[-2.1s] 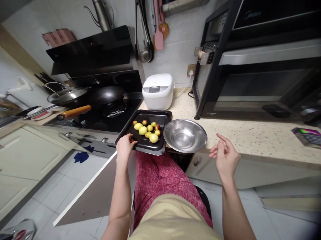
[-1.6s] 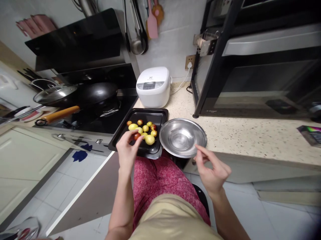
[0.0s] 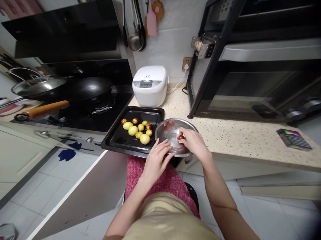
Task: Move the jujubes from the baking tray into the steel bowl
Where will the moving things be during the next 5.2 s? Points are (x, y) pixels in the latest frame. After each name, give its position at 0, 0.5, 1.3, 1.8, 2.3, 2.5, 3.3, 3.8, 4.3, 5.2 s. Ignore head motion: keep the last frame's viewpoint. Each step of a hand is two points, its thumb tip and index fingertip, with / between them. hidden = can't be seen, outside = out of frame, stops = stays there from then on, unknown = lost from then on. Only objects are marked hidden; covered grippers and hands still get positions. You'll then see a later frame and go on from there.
yellow-brown jujube: (149, 133) (149, 133) (151, 133) (158, 126) (176, 133) stops
yellow-green jujube: (139, 135) (139, 135) (139, 135) (139, 135) (139, 135) (139, 135) (140, 136) (139, 139) (147, 139) (172, 136)
left hand: (173, 155)/(175, 148) (171, 153)/(174, 146) (151, 137)/(153, 131) (160, 129)/(160, 124) (174, 136)/(177, 132) (175, 137)/(177, 132) (140, 136)/(143, 134) (138, 142)/(141, 137) (152, 142)/(154, 135) (171, 140)/(173, 134)
right hand: (181, 139)/(180, 137) (185, 140)/(180, 139) (188, 152)/(184, 151) (190, 153)/(186, 153) (191, 154)/(187, 154) (190, 154)/(188, 154) (187, 155)/(183, 155) (185, 155)/(181, 156) (182, 155)/(177, 156) (187, 155)/(183, 155)

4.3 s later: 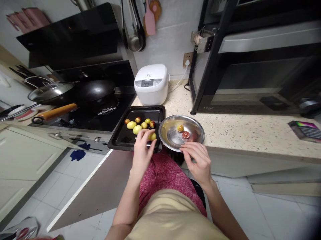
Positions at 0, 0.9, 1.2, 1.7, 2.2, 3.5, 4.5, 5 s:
yellow-green jujube: (150, 136) (175, 133) stops
dark red and yellow jujube: (152, 124) (152, 124) (152, 124) (152, 124) (157, 124) (172, 136) stops
large round yellow fruit: (153, 137) (153, 137) (153, 137) hidden hidden (152, 136) (133, 138) (133, 138)
left hand: (154, 139)/(156, 132) (174, 137)/(176, 131) (174, 129)/(174, 125) (154, 129)/(156, 124) (159, 126)/(160, 120) (161, 135)/(164, 133) (138, 139)/(141, 136) (146, 129)/(147, 123)
right hand: (184, 151)/(180, 152) (190, 150)/(186, 150) (190, 150)/(186, 150) (189, 150)/(185, 151) (188, 151)/(184, 152) (189, 151)/(185, 151) (177, 150)/(174, 150) (179, 151)/(177, 150)

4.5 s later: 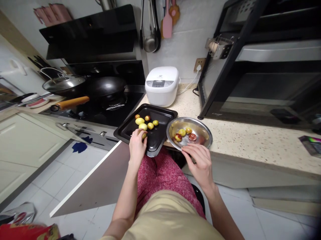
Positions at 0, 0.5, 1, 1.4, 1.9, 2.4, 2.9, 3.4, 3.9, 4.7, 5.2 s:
yellow jujube with red patch: (150, 125) (151, 124) (156, 123) (189, 147) (193, 138) (191, 141) stops
small green jujube: (155, 123) (155, 123) (155, 123) (155, 123) (155, 123) (155, 123) (155, 123) (155, 123) (157, 121) (185, 135) (188, 136)
left hand: (145, 137)/(148, 134) (153, 128)/(154, 123) (157, 127)/(158, 120) (185, 154)/(194, 146) (185, 153)/(188, 150) (184, 152)/(189, 150) (184, 152)/(189, 149) (186, 154)/(190, 148) (154, 122)/(160, 120) (183, 139)/(188, 136) (185, 139)/(188, 139)
right hand: (184, 152)/(181, 151) (185, 153)/(184, 152) (190, 153)/(187, 152) (186, 151)/(188, 141) (191, 141)/(190, 136) (192, 142)/(188, 139) (193, 143)/(188, 142) (194, 148)/(189, 143) (196, 150)/(191, 144) (201, 152)/(197, 149) (200, 152)/(195, 149)

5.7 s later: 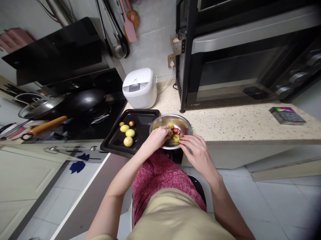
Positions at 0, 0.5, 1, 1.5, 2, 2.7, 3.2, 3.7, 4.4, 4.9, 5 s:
red-brown mottled jujube: (131, 123) (133, 123) (135, 124) (162, 137) (167, 139) stops
orange-red jujube: (122, 124) (122, 124) (122, 124) (122, 124) (122, 124) (121, 123) (119, 120) (166, 142) (171, 140) stops
left hand: (169, 137)/(173, 136) (137, 125)/(137, 119) (136, 125)/(137, 123) (164, 141)/(166, 137) (168, 141)/(169, 140) (118, 127)/(126, 124) (121, 123)/(123, 118) (166, 148)/(166, 140) (166, 149)/(170, 142) stops
right hand: (181, 145)/(177, 143) (180, 146)/(177, 144) (182, 146)/(178, 143) (181, 146)/(177, 144) (182, 145)/(177, 143) (181, 146)/(178, 143) (180, 145)/(177, 143) (167, 146)/(165, 137) (171, 139)/(168, 137) (171, 145)/(169, 146) (171, 147)/(168, 147)

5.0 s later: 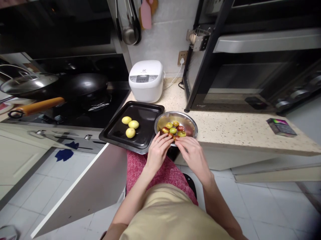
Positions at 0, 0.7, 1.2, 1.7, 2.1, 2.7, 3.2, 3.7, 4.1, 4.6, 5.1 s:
large round yellow fruit: (130, 133) (130, 133) (132, 132) (150, 134) (168, 142) (178, 127) (176, 123) (175, 123) (178, 125) stops
left hand: (171, 146)/(176, 140) (159, 143)/(167, 133) (134, 134)/(132, 129) (153, 139)/(150, 130) (172, 149)/(167, 138) (171, 148)/(173, 133) (171, 150)/(175, 136) (172, 151)/(176, 137) (172, 152)/(176, 137) (173, 152)/(176, 137) (150, 134)/(152, 122)
right hand: (177, 143)/(173, 143) (179, 144)/(175, 141) (181, 143)/(176, 142) (175, 145)/(171, 140) (170, 148)/(172, 137) (178, 132)/(179, 123) (176, 128)/(175, 119) (177, 127)/(176, 119) (179, 128)/(178, 122) (180, 130)/(179, 123) (179, 137)/(177, 131)

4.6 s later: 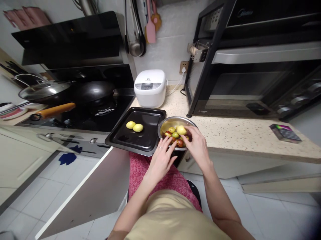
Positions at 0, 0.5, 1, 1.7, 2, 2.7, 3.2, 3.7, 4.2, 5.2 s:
large yellow-green fruit: (138, 127) (138, 127) (140, 128) (171, 127) stops
large oval yellow fruit: (131, 125) (131, 125) (131, 125) (131, 125) (131, 125) (133, 124) (135, 123) (177, 135) stops
left hand: (176, 156)/(179, 141) (154, 138)/(155, 127) (139, 133)/(142, 124) (175, 132)/(174, 122) (174, 133)/(174, 123) (141, 125)/(141, 117) (138, 127)/(137, 121) (178, 140)/(178, 131) (178, 142)/(179, 133) (153, 148)/(152, 138)
right hand: (183, 134)/(182, 127) (182, 141)/(179, 135) (183, 145)/(179, 140) (185, 146)/(181, 142) (185, 145)/(180, 142) (184, 146)/(180, 143) (184, 145)/(180, 142) (186, 145)/(181, 143) (186, 145)/(181, 142) (192, 151)/(187, 148)

